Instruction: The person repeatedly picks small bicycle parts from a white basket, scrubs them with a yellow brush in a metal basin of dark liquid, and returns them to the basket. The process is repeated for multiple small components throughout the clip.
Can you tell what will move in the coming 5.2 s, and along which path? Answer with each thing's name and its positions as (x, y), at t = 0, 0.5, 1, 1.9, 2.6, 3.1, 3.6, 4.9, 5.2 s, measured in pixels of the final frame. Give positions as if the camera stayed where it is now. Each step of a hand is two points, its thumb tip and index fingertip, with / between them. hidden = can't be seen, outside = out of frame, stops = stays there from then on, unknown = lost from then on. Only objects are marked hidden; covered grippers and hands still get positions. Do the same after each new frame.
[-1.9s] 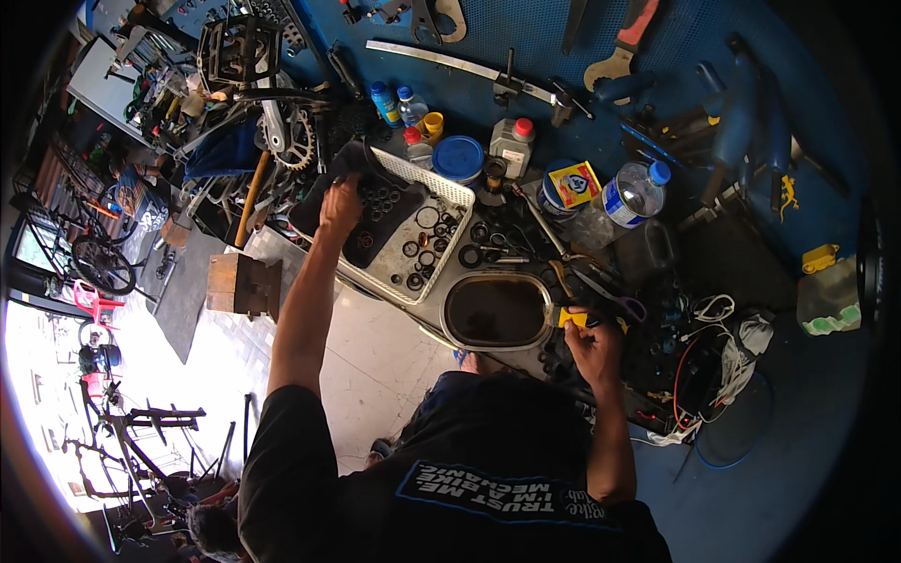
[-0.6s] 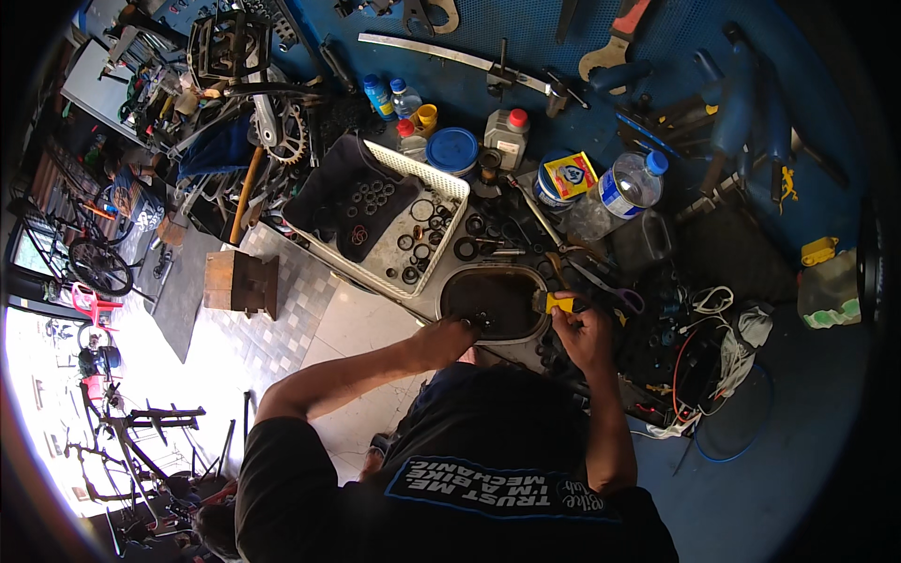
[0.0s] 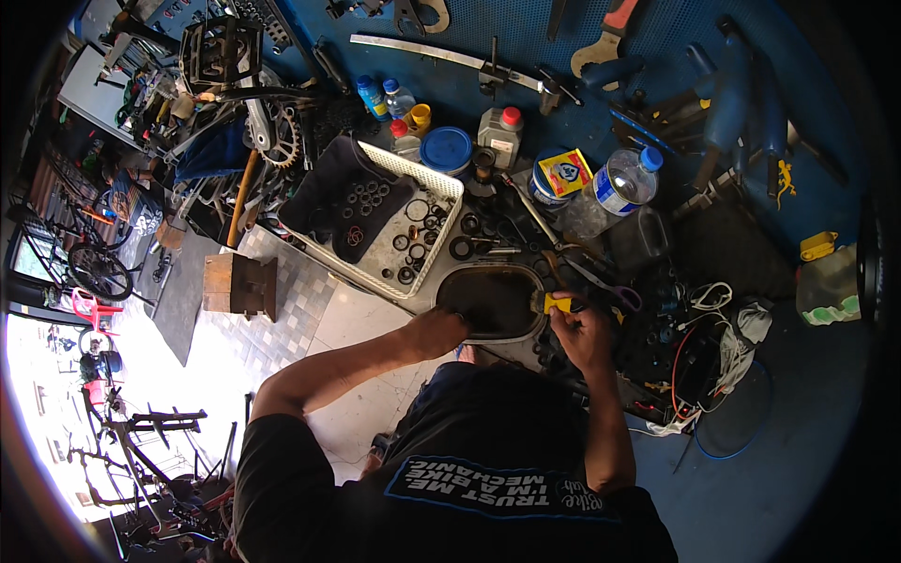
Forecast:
small shiny metal part: (465, 318) (476, 302) (488, 285) hidden hidden hidden hidden hidden hidden
left hand: (450, 336)/(459, 333) (455, 329)/(475, 328) (478, 309)/(495, 297) (448, 250)/(468, 231) (444, 249)/(444, 225) (531, 341)/(504, 281) (520, 361)/(519, 309) (473, 343)/(469, 317) (472, 317)/(473, 301)
right hand: (552, 311)/(555, 299) (554, 312)/(557, 299) (551, 311)/(554, 297) (556, 309)/(559, 294) (557, 310)/(562, 297) (556, 312)/(561, 296) (560, 313)/(565, 299) (555, 317)/(558, 305) (575, 311)/(588, 296)

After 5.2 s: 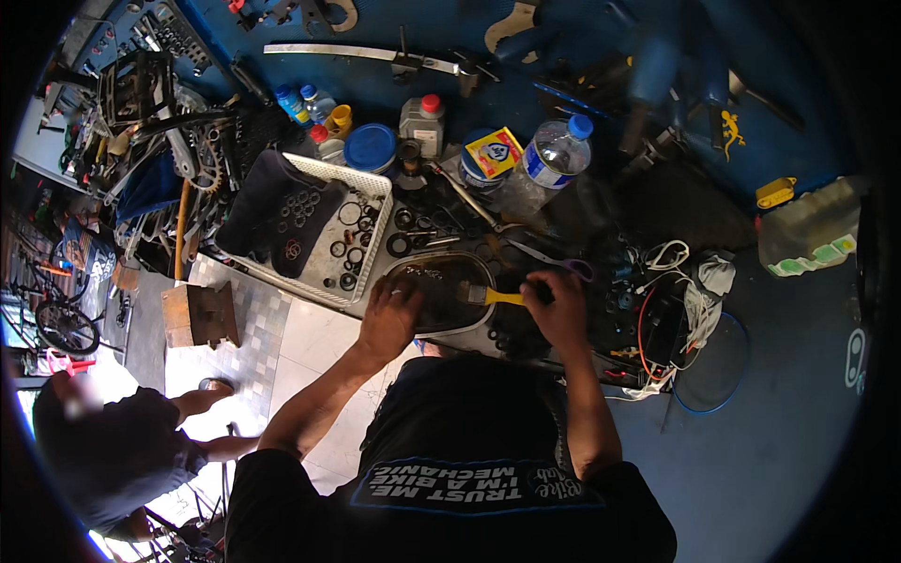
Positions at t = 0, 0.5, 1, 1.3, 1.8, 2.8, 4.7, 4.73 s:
dark plastic jug: (580, 211) (594, 204) (599, 253) (522, 274) (503, 272) (482, 269) (501, 259) (502, 260)
black jug cap: hidden hidden hidden (474, 266) (454, 263) (398, 266) (453, 255) (454, 255)
left hand: (422, 312)/(420, 296) (441, 296)/(437, 280) (462, 290)/(461, 258) (477, 287)/(484, 238) (459, 272)/(445, 252) (402, 279)/(398, 250) (470, 255)/(463, 220) (471, 247)/(462, 212)
right hand: (526, 291)/(537, 274) (612, 195)/(620, 198) (621, 246)/(634, 242) (519, 282)/(548, 259) (497, 279)/(520, 250) (471, 279)/(495, 255) (487, 260)/(519, 240) (489, 259)/(520, 240)

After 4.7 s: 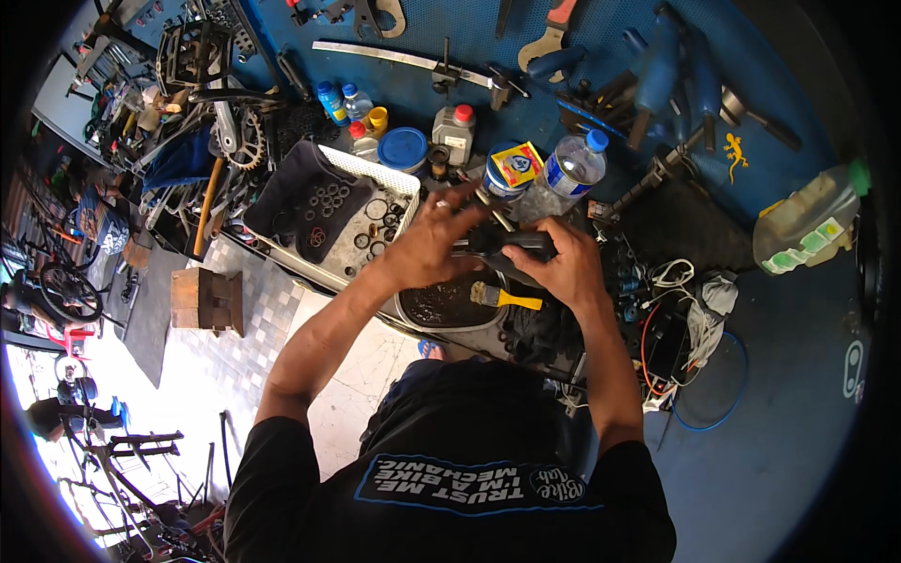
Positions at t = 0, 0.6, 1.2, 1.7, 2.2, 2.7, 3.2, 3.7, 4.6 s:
yellow-handled brush: (505, 298) (505, 298) (505, 298) (505, 298) (505, 298) (482, 288) (481, 289) (470, 292) (491, 283)
dark plastic jug: (518, 253) (539, 232) (610, 232) (600, 217) stops
black jug cap: (474, 245) (499, 213) hidden hidden hidden hidden hidden hidden hidden
black ring-shaped bicycle part: hidden hidden hidden hidden (436, 234) (435, 262) (438, 272) (438, 276) (445, 265)
left hand: (490, 238)/(485, 206) (501, 230)/(498, 204) (422, 244)/(421, 239) (425, 239)/(428, 232) (435, 237)/(435, 230) (430, 261)/(436, 256) (435, 268)/(438, 265) (432, 271)/(438, 265) (438, 263)/(442, 252)
right hand: (505, 252)/(535, 237) (525, 232)/(553, 221) (631, 215)/(635, 217) (622, 210)/(632, 212) (550, 273)/(569, 246) (490, 299)/(498, 282) (469, 291)/(480, 282) (453, 297)/(463, 282) (467, 270)/(473, 269)

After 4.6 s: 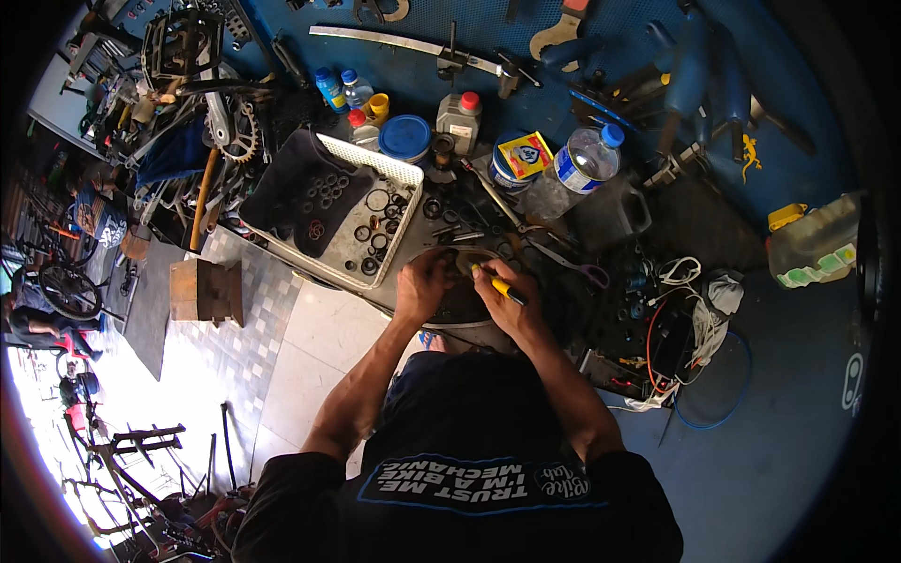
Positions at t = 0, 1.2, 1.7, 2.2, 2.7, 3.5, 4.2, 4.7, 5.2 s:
yellow-handled brush: (497, 283) (492, 281) (491, 283) (498, 292) (493, 270) (496, 284) (480, 272) (487, 269) (501, 288)
black ring-shaped bicycle part: (449, 263) (448, 263) (448, 265) (440, 263) (440, 261) (445, 245) (446, 255) stops
right hand: (473, 270)/(479, 268) (472, 278)/(477, 272) (472, 285)/(475, 274) (483, 291)/(489, 281) (468, 265)/(472, 257) (475, 277)/(481, 277) (467, 267)/(474, 256) (475, 264)/(482, 259) (484, 286)/(487, 271)

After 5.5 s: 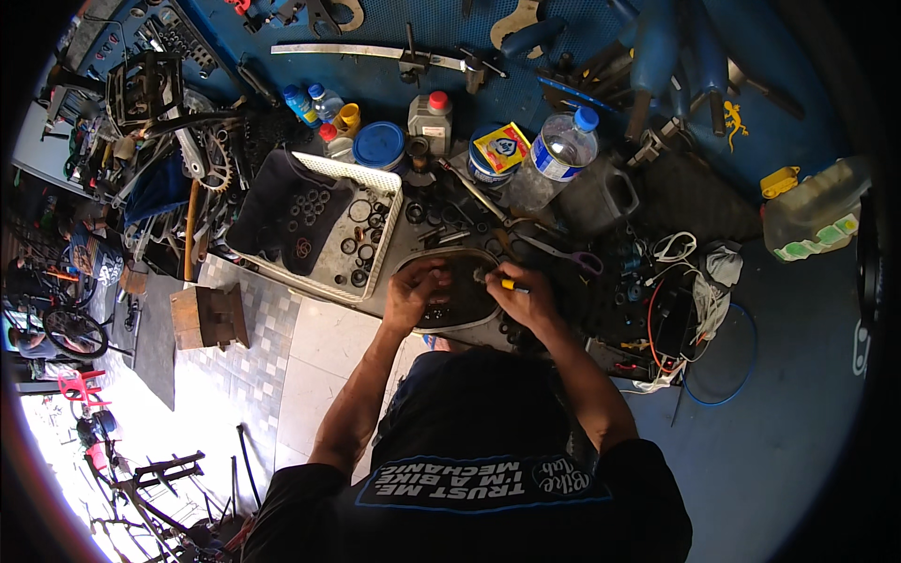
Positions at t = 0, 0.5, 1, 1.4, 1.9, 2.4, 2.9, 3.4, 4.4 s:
yellow-handled brush: (504, 283) (489, 284) (491, 284) (488, 265) (495, 277) (496, 291) (485, 265) (495, 293) (497, 262)
black ring-shaped bicycle part: (438, 274) (433, 267) (434, 271) (434, 267) (435, 261) (438, 266) (434, 262) (431, 253) (439, 258)
left hand: (435, 272)/(442, 264) (424, 270)/(425, 257) (427, 273)/(427, 266) (432, 271)/(428, 267) (426, 265)/(427, 263) (426, 266)/(427, 268) (434, 264)/(426, 264) (430, 255)/(430, 251) (439, 268)/(436, 248)
right hand: (483, 281)/(495, 279) (463, 280)/(465, 272) (474, 282)/(478, 274) (462, 258)/(465, 258) (467, 271)/(467, 266) (482, 294)/(483, 279) (471, 257)/(469, 263) (480, 300)/(478, 284) (488, 248)/(485, 265)

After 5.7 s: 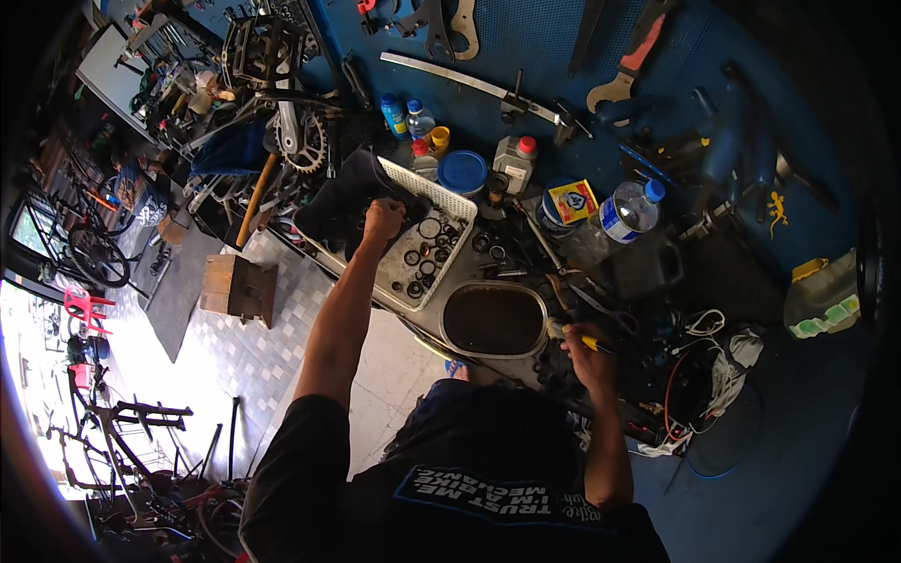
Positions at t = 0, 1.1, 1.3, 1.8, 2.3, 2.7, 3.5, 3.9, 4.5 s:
yellow-handled brush: (579, 338) (565, 341) (560, 340) (554, 334) (551, 312) (556, 315) (552, 316) (545, 315) (550, 326)
thin metal ring: (429, 228) (430, 219) (430, 217) (505, 294) (515, 292) (515, 293) (513, 292) (512, 288) (492, 304)
left hand: (406, 209)/(404, 207) (431, 230)/(431, 222) (432, 218)/(431, 220) (496, 291)/(503, 287) (499, 297)/(508, 291) (499, 293)/(507, 286) (496, 291)/(505, 286) (494, 284)/(504, 277) (486, 294)/(486, 290)
right hand: (570, 329)/(568, 333) (552, 334)/(555, 335) (545, 335)/(551, 335) (538, 326)/(544, 321) (534, 299)/(536, 305) (538, 302)/(540, 304) (531, 302)/(536, 297) (526, 305)/(529, 301) (523, 326)/(526, 312)

